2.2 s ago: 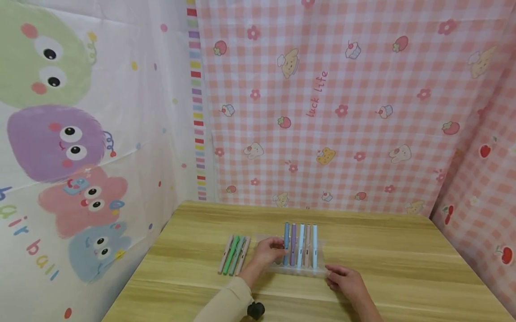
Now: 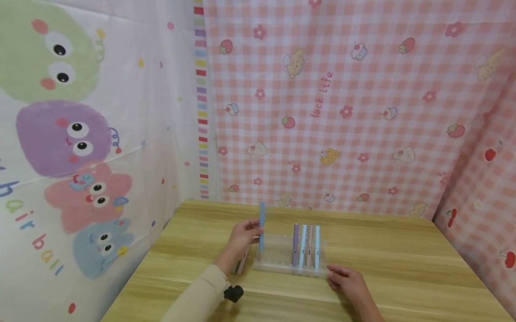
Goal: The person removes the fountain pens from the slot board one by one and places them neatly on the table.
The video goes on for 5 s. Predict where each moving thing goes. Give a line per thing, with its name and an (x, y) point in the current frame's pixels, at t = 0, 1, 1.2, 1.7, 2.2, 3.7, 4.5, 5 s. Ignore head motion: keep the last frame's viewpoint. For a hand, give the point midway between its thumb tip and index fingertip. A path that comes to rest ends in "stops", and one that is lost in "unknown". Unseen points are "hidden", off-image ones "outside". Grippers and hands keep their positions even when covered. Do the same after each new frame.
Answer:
dark blue fountain pen: (262, 226) (234, 229) (226, 231) (215, 239) (217, 246) (221, 252) stops
left hand: (261, 222) (234, 223) (226, 225) (217, 233) (219, 239) (221, 243) (221, 240) (232, 236)

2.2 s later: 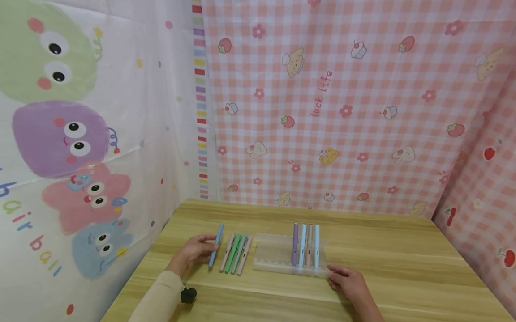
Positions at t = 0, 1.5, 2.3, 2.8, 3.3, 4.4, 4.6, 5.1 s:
dark blue fountain pen: (216, 246) (221, 252) stops
left hand: (218, 239) (220, 243) (221, 240) (232, 236) (243, 237) (272, 243) (277, 244) (287, 246)

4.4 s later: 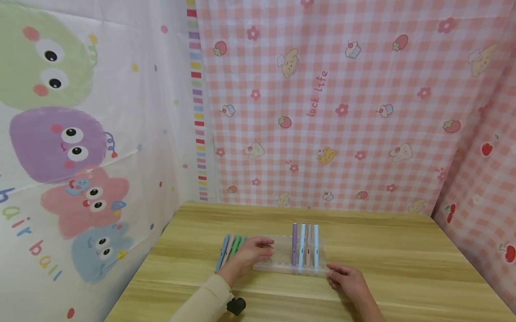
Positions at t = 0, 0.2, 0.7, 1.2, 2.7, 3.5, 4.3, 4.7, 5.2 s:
purple fountain pen: (294, 244) (294, 244) (294, 244) (294, 244) (293, 240) (279, 221) (231, 213) (216, 218) (208, 228)
left hand: (272, 243) (276, 244) (286, 246) (290, 245) (292, 240) (277, 219) (232, 209) (218, 215) (210, 224)

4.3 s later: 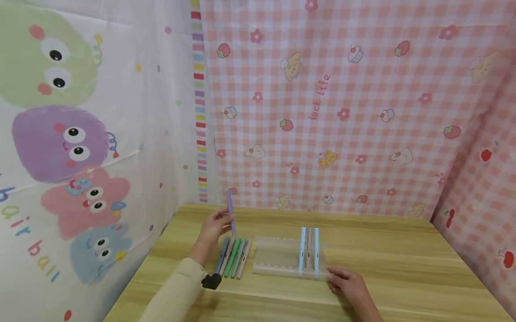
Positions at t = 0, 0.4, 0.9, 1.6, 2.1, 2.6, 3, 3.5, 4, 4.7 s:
purple fountain pen: (231, 215) (216, 220) (209, 230) (206, 245) (209, 250) (210, 253) (211, 253) (217, 255) stops
left hand: (233, 211) (218, 217) (210, 226) (209, 241) (211, 246) (212, 246) (212, 247) (213, 248) (213, 247) (223, 238)

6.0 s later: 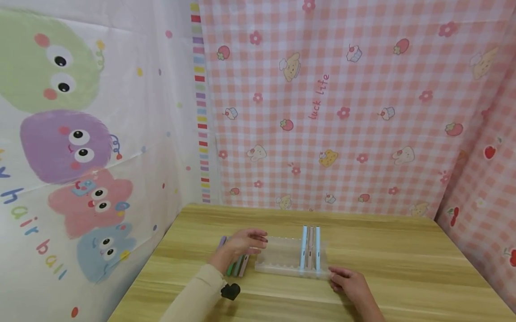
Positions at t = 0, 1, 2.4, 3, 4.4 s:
light blue fountain pen: (303, 248) (303, 248) (303, 248) (304, 248) (289, 228)
left hand: (266, 237) (288, 246) (300, 248) (301, 248) (287, 225)

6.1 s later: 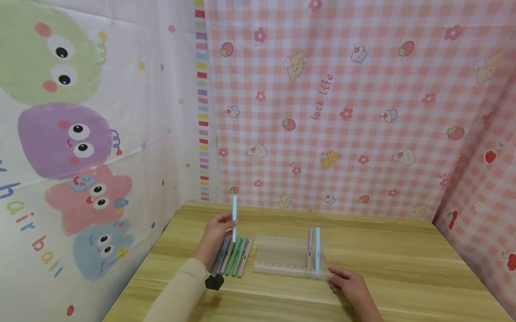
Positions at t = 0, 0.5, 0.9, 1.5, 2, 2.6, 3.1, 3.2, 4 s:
light blue fountain pen: (235, 219) (218, 225) (209, 234) (203, 244) (204, 247) (206, 249) (208, 252) stops
left hand: (236, 216) (220, 222) (211, 231) (206, 242) (206, 244) (208, 246) (209, 248) (210, 248) (211, 238)

